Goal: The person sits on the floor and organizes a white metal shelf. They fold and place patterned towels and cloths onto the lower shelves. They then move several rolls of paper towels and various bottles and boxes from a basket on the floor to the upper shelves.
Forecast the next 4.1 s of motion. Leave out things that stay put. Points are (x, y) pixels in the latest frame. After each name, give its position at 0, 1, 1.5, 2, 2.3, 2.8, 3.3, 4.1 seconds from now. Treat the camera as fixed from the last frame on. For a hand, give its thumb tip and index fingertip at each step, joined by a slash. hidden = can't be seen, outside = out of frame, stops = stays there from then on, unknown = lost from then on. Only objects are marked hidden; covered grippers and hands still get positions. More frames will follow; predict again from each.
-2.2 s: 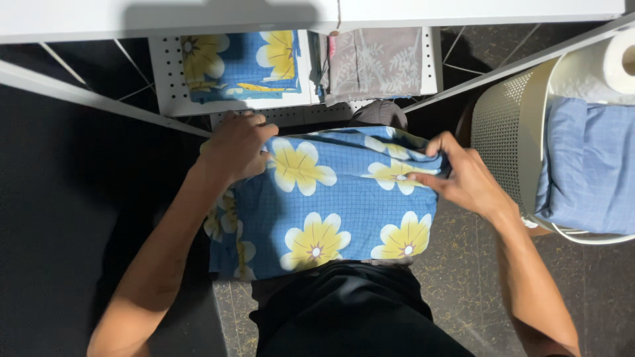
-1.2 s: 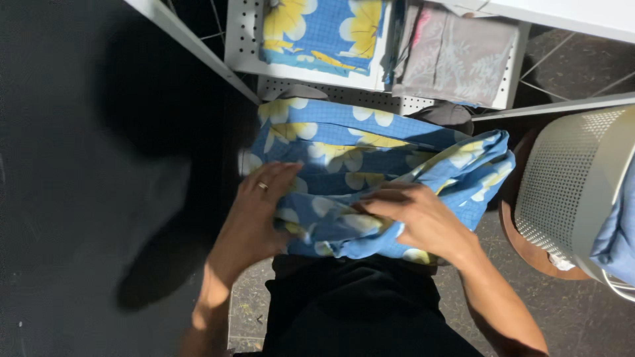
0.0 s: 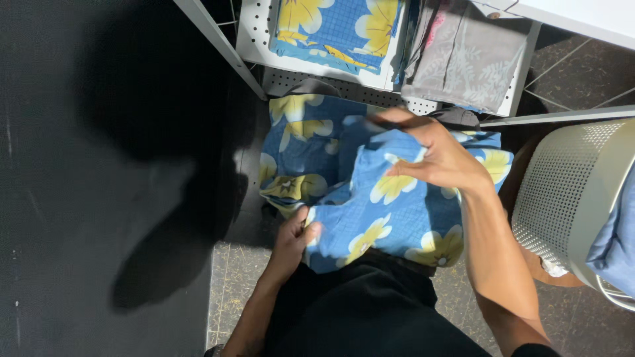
blue cloth with yellow flowers: (377, 186) (390, 188) (392, 189) (390, 186) stops
left hand: (317, 231)/(320, 231) (308, 223)/(314, 204) (329, 190)/(335, 170) (344, 147)/(361, 128) (308, 116)/(309, 78) (352, 117)/(348, 97) (330, 175)/(313, 142) (347, 221)/(331, 225)
right hand: (378, 178)/(380, 174) (378, 176)/(379, 166) (386, 184)/(385, 171) (379, 177)/(376, 161) (382, 174)/(380, 160) (359, 163)/(357, 149) (333, 119)/(335, 112) (343, 126)/(335, 136)

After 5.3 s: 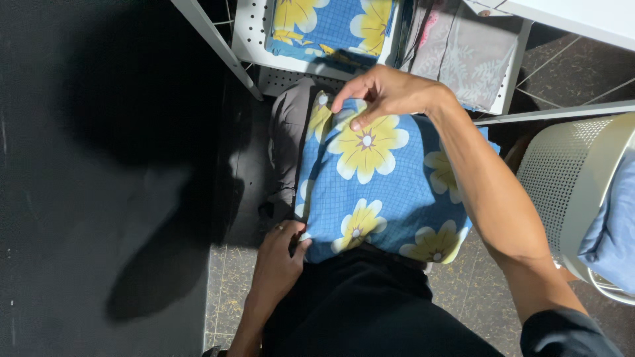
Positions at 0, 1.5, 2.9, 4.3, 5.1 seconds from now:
left hand: (309, 247)/(308, 237) (320, 167)/(301, 144) (339, 162)/(335, 122) (328, 103)/(311, 126) (329, 94)/(314, 99)
right hand: (351, 137)/(334, 121) (323, 121)/(321, 106) (399, 136)/(406, 120) (462, 148)/(470, 120) (465, 128)/(465, 138)

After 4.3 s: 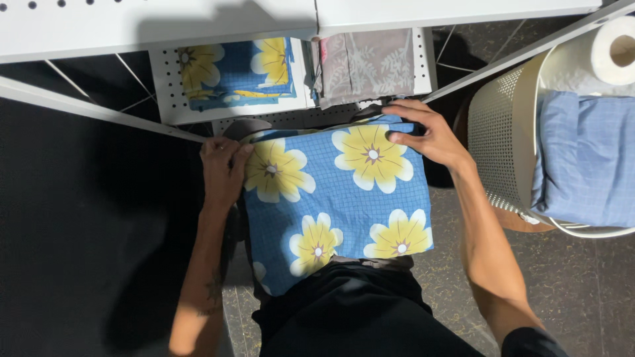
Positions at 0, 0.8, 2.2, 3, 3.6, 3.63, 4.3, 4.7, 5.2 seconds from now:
blue cloth with yellow flowers: (337, 198) (332, 195) (327, 199) (266, 215) (268, 215) (267, 214) stops
left hand: (250, 146)/(244, 170) (250, 137)/(240, 145) (324, 220)/(313, 192) (246, 212)/(230, 211) (245, 189)/(209, 140) (246, 185)/(218, 137) (227, 153)/(229, 172) (212, 128)/(207, 158) (219, 162)/(212, 150)
right hand: (389, 144)/(388, 116) (391, 124)/(396, 131) (392, 204)/(399, 214) (296, 214)/(303, 190) (290, 227)/(296, 187) (290, 227)/(296, 186) (292, 227)/(293, 195) (290, 227)/(289, 206) (231, 194)/(221, 146)

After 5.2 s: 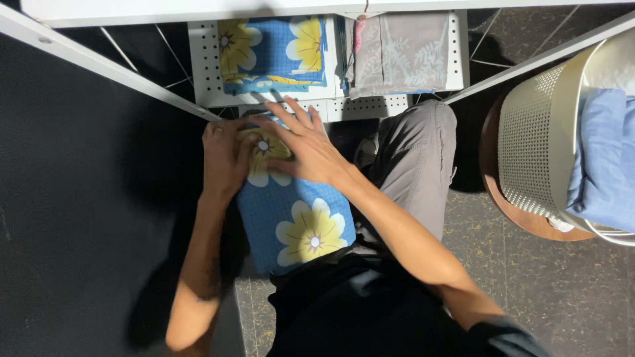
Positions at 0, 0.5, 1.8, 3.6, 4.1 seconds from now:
blue cloth with yellow flowers: (293, 193) (288, 187) (280, 78) (290, 77) (277, 51)
left hand: (254, 142)/(248, 130) (298, 223)/(272, 196) (236, 75)/(237, 68) (286, 55)/(282, 54) (517, 161)/(533, 155)
right hand: (264, 173)/(258, 125) (276, 162)/(281, 122) (307, 50)/(313, 25) (302, 46)/(309, 36) (542, 173)/(542, 163)

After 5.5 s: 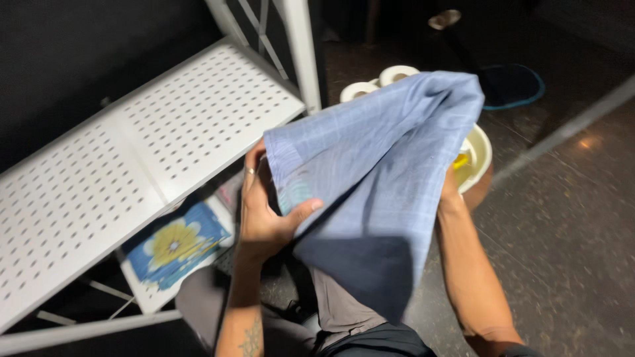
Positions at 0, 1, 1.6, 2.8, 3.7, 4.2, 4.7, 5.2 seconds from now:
light blue checked cloth: (372, 178) (277, 317) (289, 299) (304, 278) (261, 254) (309, 288) (293, 283) (291, 284)
left hand: (322, 206)/(277, 154) outside (205, 354)/(196, 350) (242, 339)/(243, 335) (118, 263)/(129, 266) outside (252, 279)/(250, 257) (207, 303)/(202, 285)
right hand: (420, 150)/(430, 126) (324, 259)/(322, 240) (346, 250)/(343, 219) (367, 302)/(369, 293) unknown

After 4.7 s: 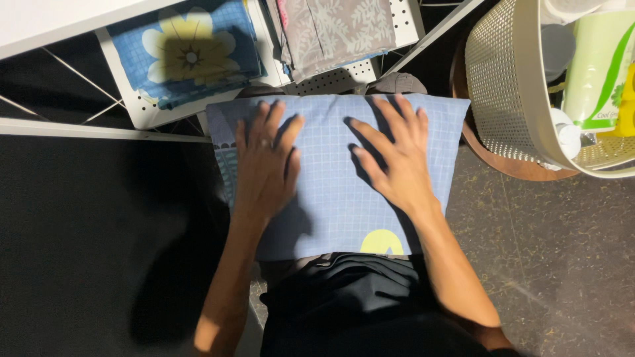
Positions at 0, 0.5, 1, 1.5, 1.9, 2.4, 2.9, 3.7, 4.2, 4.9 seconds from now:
light blue checked cloth: (337, 174) (333, 164) (324, 174) (261, 190) (256, 187) (313, 106) (344, 25) outside stops
white paper roll: (580, 5) (580, 5) (580, 5) (580, 5) (580, 5) (580, 5) (580, 5) (580, 5) (580, 5) (567, 28)
left hand: (297, 154)/(303, 123) (228, 154)/(224, 127) (409, 201)/(384, 151) (223, 202)/(241, 189) (230, 200)/(221, 192) (286, 142)/(237, 108) (310, 24)/(296, 7) (338, 37)/(339, 11) (544, 29)/outside (532, 69)/outside
right hand: (357, 153)/(352, 128) (432, 127)/(424, 100) (387, 181)/(389, 142) (252, 211)/(242, 168) (309, 196)/(320, 153) (357, 139)/(379, 86) (363, 12)/outside (410, 21)/outside (605, 14)/outside (531, 79)/(630, 24)

